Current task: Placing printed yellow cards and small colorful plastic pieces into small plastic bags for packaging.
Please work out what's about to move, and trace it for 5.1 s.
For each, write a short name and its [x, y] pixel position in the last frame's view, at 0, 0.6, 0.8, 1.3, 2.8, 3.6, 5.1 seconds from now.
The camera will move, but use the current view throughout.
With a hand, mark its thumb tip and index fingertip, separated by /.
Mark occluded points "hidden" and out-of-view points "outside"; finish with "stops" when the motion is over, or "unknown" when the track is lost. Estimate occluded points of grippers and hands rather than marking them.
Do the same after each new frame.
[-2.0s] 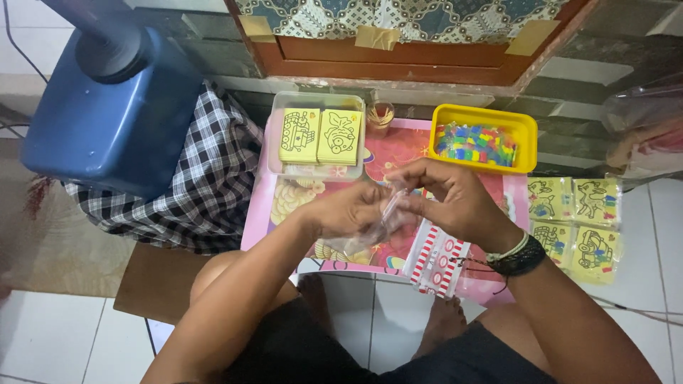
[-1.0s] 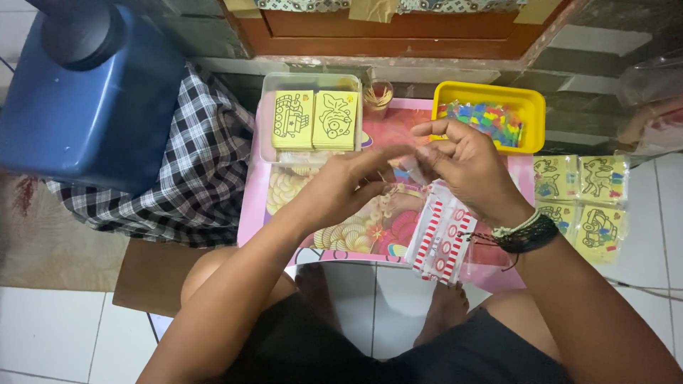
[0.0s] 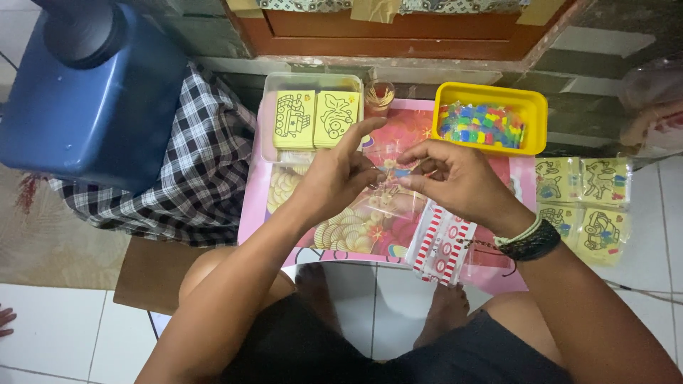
clear plastic bag: [386, 197] [372, 214] [353, 181] [274, 181] [274, 165] [366, 183] [378, 187]
yellow card with tank drawing: [295, 118] [295, 118] [295, 118] [295, 118] [296, 86] [422, 106] [394, 155]
left hand: [377, 180]/[382, 123] [364, 186]/[373, 178] [326, 167]/[344, 159] [251, 165]/[259, 152] [254, 151]/[259, 143] [359, 158]/[363, 148] [364, 180]/[370, 157]
right hand: [407, 183]/[400, 159] [396, 189]/[395, 180] [385, 172]/[380, 153] [318, 118]/[320, 103] [313, 93]/[317, 101] [464, 91]/[462, 96] [422, 141]/[424, 131]

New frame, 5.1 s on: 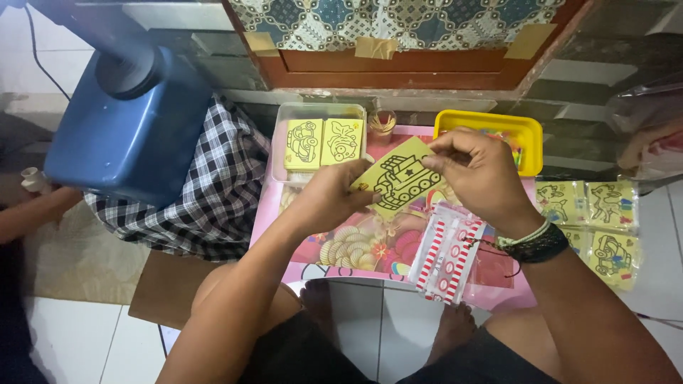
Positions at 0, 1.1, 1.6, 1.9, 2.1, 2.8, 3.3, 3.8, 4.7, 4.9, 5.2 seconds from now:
clear plastic bag: [386, 208] [373, 217] [380, 220] [374, 204] [376, 205] [375, 215] [380, 216] [381, 222] [384, 231] stops
yellow card with tank drawing: [399, 178] [373, 217] [379, 222] [374, 205] [376, 205] [375, 217] [380, 218] [381, 224] [382, 236] [383, 236] [380, 231]
strip of small colorful pieces: hidden hidden hidden hidden hidden [466, 120] [493, 118] [421, 168] [403, 211] [400, 213] [385, 222]
left hand: [373, 202]/[378, 181] [375, 193]/[394, 138] [371, 199]/[382, 180] [372, 187]/[385, 170] [377, 188]/[388, 171] [373, 196]/[376, 176] [380, 200]/[382, 180] [381, 207]/[386, 189] [387, 218]/[389, 202] [392, 219]/[390, 204] [392, 208]/[388, 200]
right hand: [425, 166]/[426, 158] [405, 201]/[404, 184] [409, 199]/[407, 191] [488, 154]/[488, 144] [483, 169]/[490, 143] [487, 119]/[487, 114] [507, 118]/[508, 116] [433, 167]/[428, 160] [412, 196]/[403, 197] [413, 193]/[407, 190] [410, 202]/[398, 204]

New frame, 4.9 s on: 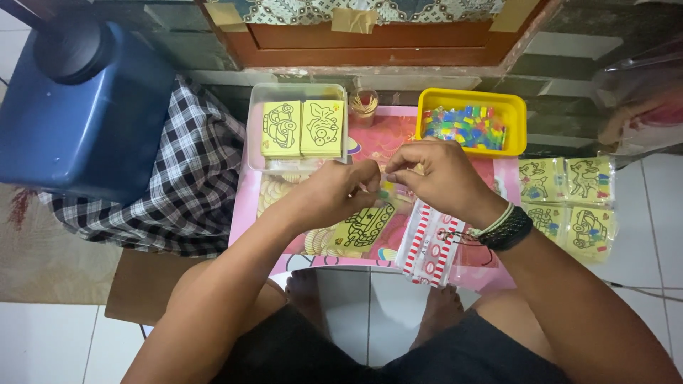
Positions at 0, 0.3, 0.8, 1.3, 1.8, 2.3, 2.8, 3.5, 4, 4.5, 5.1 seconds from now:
clear plastic bag: [366, 219] [362, 215] [375, 187] [400, 113] [392, 111] [389, 125] [386, 110] [391, 145] [384, 135] [383, 132] [387, 123]
yellow card with tank drawing: [364, 224] [360, 219] [372, 189] [380, 122] [375, 119] [372, 126] [364, 116] [387, 151] [373, 136] [372, 133] [367, 125]
strip of small colorful pieces: [381, 198] [366, 209] [388, 194] [405, 133] [398, 138] [377, 148] [383, 138] hidden hidden [374, 157] hidden
left hand: [372, 205]/[370, 190] [373, 194]/[368, 186] [379, 192]/[376, 120] [360, 144]/[361, 129] [355, 137]/[352, 124] [347, 125]/[352, 112] [342, 126]/[341, 113] [407, 189]/[374, 121] [380, 166]/[371, 113] [385, 169]/[369, 120] [365, 154]/[365, 92]
right hand: [395, 177]/[388, 174] [391, 187]/[379, 190] [396, 167]/[392, 164] [433, 133]/[444, 113] [438, 132]/[440, 126] [413, 154]/[404, 148] [420, 134]/[409, 131] [408, 141]/[403, 143] [392, 180]/[386, 137] [396, 181]/[393, 154] [406, 151]/[403, 132]

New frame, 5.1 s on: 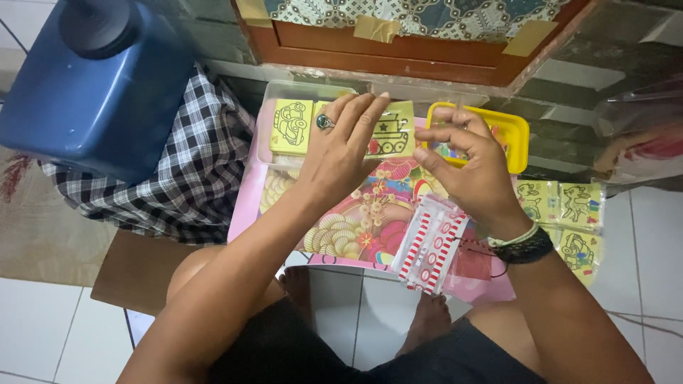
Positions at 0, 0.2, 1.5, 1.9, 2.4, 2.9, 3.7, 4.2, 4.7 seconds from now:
clear plastic bag: [403, 130] [403, 132] [313, 74] [328, 77] [357, 108] [410, 163] [410, 163] [390, 137] [407, 139]
yellow card with tank drawing: [384, 130] [384, 132] [297, 78] [309, 81] [340, 111] [399, 166] [396, 161] [376, 137] [398, 142]
strip of small colorful pieces: hidden hidden [284, 97] [294, 100] [331, 129] [352, 149] [390, 185] [364, 161] [393, 165]
wooden toothpick: hidden hidden hidden hidden [463, 86] [419, 143] [396, 157] hidden hidden
left hand: [377, 158]/[386, 98] [372, 161]/[387, 98] [287, 85]/[283, 39] [304, 109]/[292, 42] [334, 141]/[336, 78] [385, 189]/[402, 130] [388, 162]/[383, 137] [367, 136]/[355, 119] [370, 141]/[357, 130]
right hand: [419, 158]/[418, 139] [411, 150]/[406, 142] [392, 105]/[399, 100] [413, 99]/[413, 97] [481, 80]/[482, 75] [411, 171]/[413, 157] [404, 172]/[407, 163] [453, 138]/[453, 121] [442, 136]/[439, 127]

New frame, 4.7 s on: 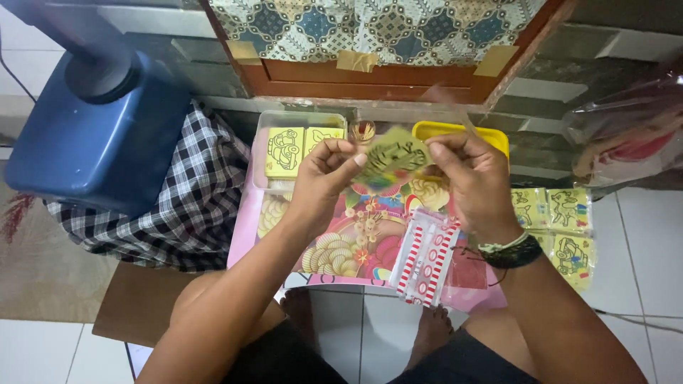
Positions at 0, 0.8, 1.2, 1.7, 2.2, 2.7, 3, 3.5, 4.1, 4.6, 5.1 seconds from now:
clear plastic bag: [400, 155] [391, 183] [388, 193] [378, 190] [372, 186] [384, 187] [404, 182] [593, 164] [565, 252] [570, 254] [565, 249]
yellow card with tank drawing: [392, 158] [391, 194] [386, 201] [377, 195] [372, 186] [384, 187] [404, 182] [593, 164] [565, 252] [570, 254] [565, 249]
strip of small colorful pieces: [388, 179] [407, 201] [398, 204] [391, 204] [386, 191] [397, 195] [411, 195] [602, 180] hidden hidden hidden
left hand: [365, 158]/[352, 148] [376, 174]/[379, 119] [377, 180]/[390, 164] [377, 181]/[380, 150] [356, 177]/[367, 166] [355, 174]/[361, 164] [370, 161]/[366, 149] [349, 146]/[351, 144] [320, 143]/[319, 139] [361, 154]/[363, 153] [352, 179]/[357, 172]
right hand: [432, 150]/[429, 141] [419, 159]/[424, 145] [415, 159]/[415, 144] [402, 182]/[401, 157] [407, 179]/[401, 168] [407, 170]/[407, 168] [416, 170]/[421, 165] [630, 159]/[631, 163] [534, 242]/[534, 234] [542, 245]/[540, 239] [558, 185]/[562, 171]

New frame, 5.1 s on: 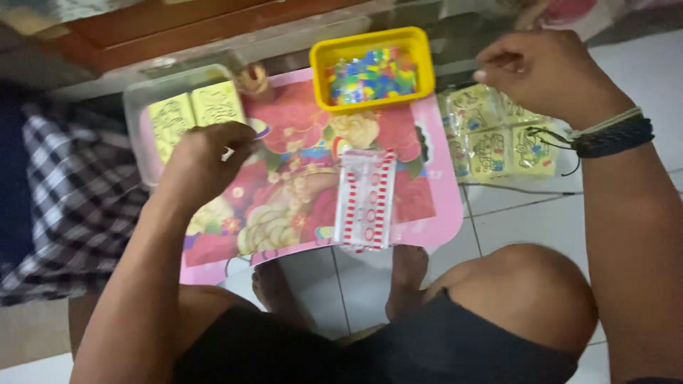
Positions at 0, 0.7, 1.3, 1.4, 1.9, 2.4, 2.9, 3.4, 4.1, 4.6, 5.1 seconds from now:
clear plastic bag: hidden [362, 163] [362, 162] [363, 163] [359, 161] [295, 136] [262, 158] [269, 145] [195, 92] [266, 119] [268, 149]
left hand: [246, 150]/[250, 139] [262, 203]/[260, 173] [261, 200]/[262, 170] [260, 199]/[261, 169] [261, 192]/[260, 159] [283, 167]/[283, 153] [243, 134]/[241, 125] [266, 142]/[263, 126] [217, 118]/[195, 89] [272, 164]/[261, 113] [256, 162]/[257, 146]
right hand: [488, 79]/[489, 59] [362, 152]/[364, 151] [354, 140]/[352, 140] [354, 138]/[350, 135] [369, 127]/[366, 134] [297, 94]/[294, 97] [280, 166]/[272, 141] [277, 150]/[279, 139] [322, 146]/[320, 129] [279, 149]/[282, 138] [282, 141]/[273, 110]

